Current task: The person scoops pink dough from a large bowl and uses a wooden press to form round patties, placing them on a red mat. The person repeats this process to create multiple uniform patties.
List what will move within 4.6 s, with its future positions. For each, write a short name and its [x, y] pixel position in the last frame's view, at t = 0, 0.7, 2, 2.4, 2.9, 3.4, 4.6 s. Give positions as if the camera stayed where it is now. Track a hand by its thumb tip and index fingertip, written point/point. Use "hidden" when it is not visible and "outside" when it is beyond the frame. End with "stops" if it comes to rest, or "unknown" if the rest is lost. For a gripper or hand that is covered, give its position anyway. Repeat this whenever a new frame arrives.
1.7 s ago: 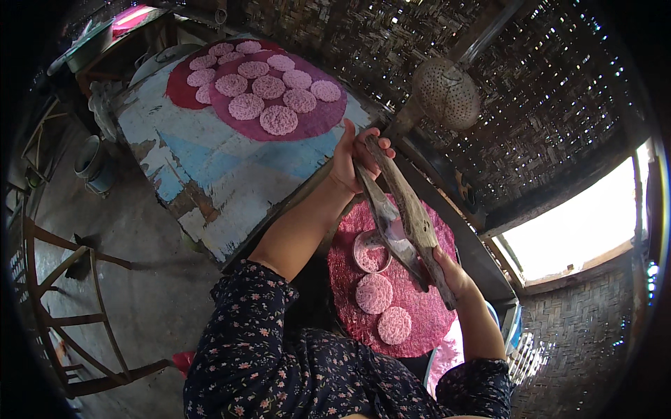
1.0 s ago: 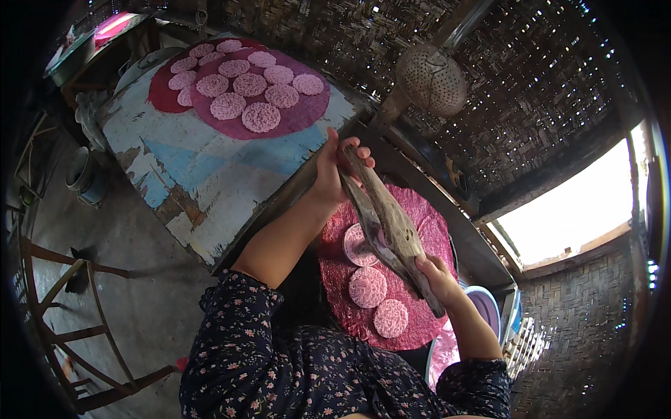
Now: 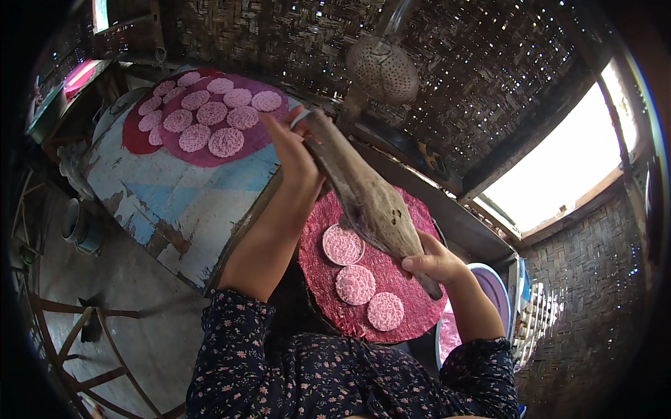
wooden press plunger half: [373, 204] [227, 240] [242, 247] [305, 273] [474, 283] [450, 279] [451, 274]
wooden press barrel half: [353, 223] [266, 272] [279, 282] [328, 341] [452, 289] [433, 287] [437, 283]
round ring mold: [343, 244] [339, 243] [414, 293] [422, 297] stops
left hand: [259, 116]/[308, 102] [235, 216]/[249, 209] [275, 223]/[281, 225] [345, 257]/[355, 238] [444, 203]/[471, 204] [390, 187]/[422, 197] [403, 177]/[437, 193]
right hand: [406, 259]/[391, 233] [365, 239]/[369, 241] [430, 292]/[431, 289] [435, 288]/[435, 287] [479, 315]/[444, 325] [466, 294]/[454, 316] [466, 300]/[454, 312]

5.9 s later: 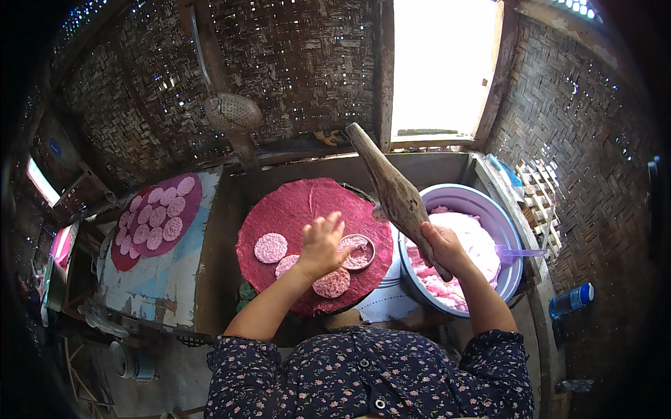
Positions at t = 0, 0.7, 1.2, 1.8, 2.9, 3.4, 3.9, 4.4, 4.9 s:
wooden press plunger half: [399, 199] [462, 236] [504, 248] [397, 239] [414, 271] [400, 275] [409, 271] [407, 272] [412, 262]
wooden press barrel half: [384, 214] [422, 270] [405, 239] [300, 225] [402, 240] [431, 249] [424, 238] [431, 237] [406, 215]
flat wooden spatula: [472, 302] [472, 302] [472, 302] [485, 291] [489, 251] [509, 238] [519, 238] [523, 228] [509, 214]
left hand: [354, 248]/[345, 218] [418, 274]/[415, 263] [423, 248]/[425, 235] [330, 236]/[326, 219] [411, 254]/[405, 230] [436, 252]/[434, 233] [430, 240]/[429, 217] [433, 238]/[426, 226] [417, 228]/[424, 209]
right hand: [424, 222]/[417, 244] [449, 258]/[457, 219] [537, 259]/[546, 252] [479, 290]/[477, 289] [493, 263]/[482, 262] [511, 248]/[508, 239] [491, 241]/[495, 235] [491, 236]/[493, 230] [504, 222]/[514, 212]

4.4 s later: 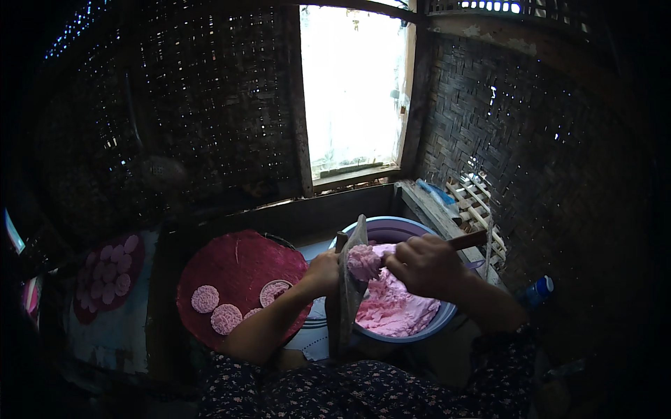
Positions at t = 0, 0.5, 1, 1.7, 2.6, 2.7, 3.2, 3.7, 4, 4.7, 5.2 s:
wooden press plunger half: [333, 309] [336, 299] [337, 299] [369, 297] [363, 293] [363, 293] [327, 291] [313, 257] [257, 248] [287, 238] [293, 242]
wooden press barrel half: [352, 272] [323, 255] [356, 268] [353, 251] [350, 251] [350, 251] [250, 239] [250, 276] [256, 275] [251, 269] [285, 268]
flat wooden spatula: [430, 249] [417, 238] [423, 241] [372, 235] [386, 246] [391, 258] hidden hidden hidden [418, 329] [418, 329]
left hand: [353, 273]/[346, 263] [335, 266]/[339, 247] [355, 277]/[347, 252] [363, 261]/[358, 240] [338, 243]/[346, 241] [341, 245]/[346, 243] [285, 251]/[283, 240] [277, 300]/[273, 264] [272, 297]/[268, 266] [204, 246]/[222, 193] [215, 213]/[243, 194]
right hand: [398, 263]/[399, 257] [415, 246]/[424, 235] [397, 254]/[416, 250] [390, 258]/[393, 251] [393, 263]/[401, 256] [390, 268]/[396, 261] [394, 295]/[366, 286] [313, 295]/[323, 224] [293, 314]/[267, 268] [318, 286]/[299, 285] [322, 256]/[319, 274]

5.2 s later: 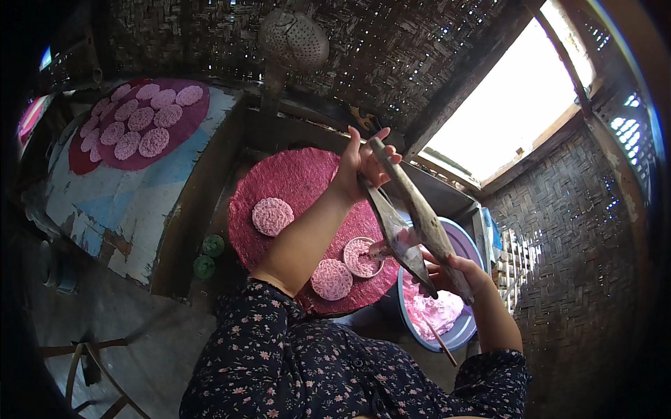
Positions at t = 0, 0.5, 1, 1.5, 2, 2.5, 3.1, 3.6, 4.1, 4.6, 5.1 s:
wooden press plunger half: [425, 220] [403, 224] [402, 239] [408, 240] [381, 223] [224, 227] [219, 227] [214, 230] [206, 234] [204, 239] [325, 200]
wooden press barrel half: [398, 238] [384, 239] [381, 254] [389, 255] [351, 214] [258, 247] [253, 244] [250, 245] [243, 244] [241, 248] [290, 208]
round ring mold: [364, 257] [364, 257] [364, 257] [364, 257] [364, 257] [364, 257] [364, 257] [367, 255] [349, 231] [326, 235] hidden
left hand: [345, 127]/[386, 129] [330, 139]/[359, 145] [326, 148]/[350, 162] [332, 149]/[362, 160] [363, 244]/[363, 211] [260, 254]/[272, 223] [254, 246]/[269, 217] [246, 243]/[263, 216] [240, 240]/[260, 216] [232, 238]/[254, 216] [300, 213]/[298, 196]
right hand: [455, 257]/[416, 259] [430, 257]/[410, 265] [426, 271]/[409, 284] [433, 271]/[415, 280] [405, 275]/[394, 242] [385, 285]/[378, 268] [387, 262]/[389, 257] [384, 258]/[387, 257] [371, 233]/[372, 233] [350, 232]/[350, 231] [366, 239]/[344, 240]

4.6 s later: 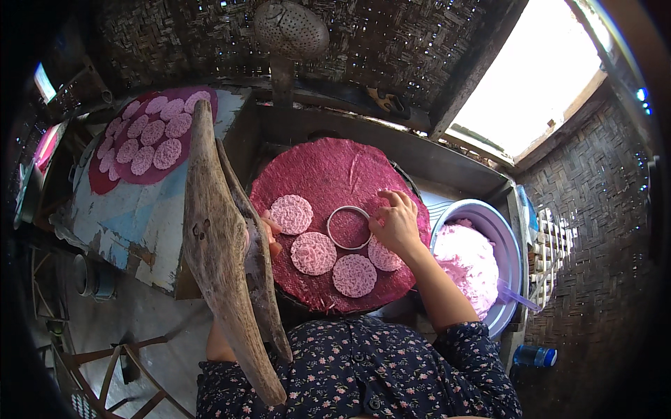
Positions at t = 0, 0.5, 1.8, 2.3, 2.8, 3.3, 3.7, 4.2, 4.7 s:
wooden press plunger half: [219, 246] [340, 195] [364, 182] [382, 203] [372, 199] [389, 179] [287, 198] [193, 250] [194, 249]
wooden press barrel half: [257, 251] [304, 206] [351, 199] [369, 222] [364, 219] [369, 202] [261, 214] [226, 265] [229, 264]
round ring mold: [349, 227] hidden [350, 228] [350, 228] [350, 228] [350, 228] [350, 228] [349, 228] [331, 188]
left hand: [246, 243]/[268, 218] [313, 212]/[312, 192] [274, 114]/[305, 117] [295, 132]/[324, 141] [285, 126]/[314, 135] [265, 115]/[320, 119] [306, 215]/[301, 182] [211, 253]/[212, 221] [213, 250]/[216, 224]
right hand: [376, 222]/[376, 221] [386, 235]/[366, 233] [401, 196]/[390, 230] [415, 219]/[414, 245] [404, 215]/[400, 231] [427, 203]/[406, 233] [374, 207]/[373, 210] [372, 220]/[377, 219] [352, 180]/[358, 180]

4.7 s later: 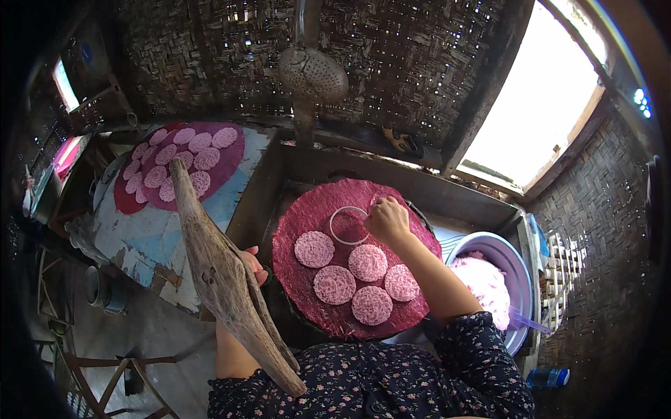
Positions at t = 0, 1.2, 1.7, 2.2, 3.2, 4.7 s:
wooden press plunger half: [223, 275] [548, 307] [541, 310] [493, 259] [448, 327] [458, 305]
wooden press barrel half: [256, 291] [462, 285] [494, 270] [431, 250] [408, 288] [457, 279]
flat wooden spatula: [480, 355] [480, 355] [485, 358] [490, 361] [486, 366] [566, 304]
left hand: [241, 278]/[245, 254] [430, 294]/[432, 277] [514, 268]/[516, 268] [454, 232]/[459, 210] [421, 329]/[418, 275] [469, 282]/[473, 259]
right hand: [370, 218]/[375, 217] [529, 309]/[560, 258] [551, 335]/[561, 325] [480, 345]/[479, 345] [470, 365]/[470, 364] [559, 310]/[567, 308]

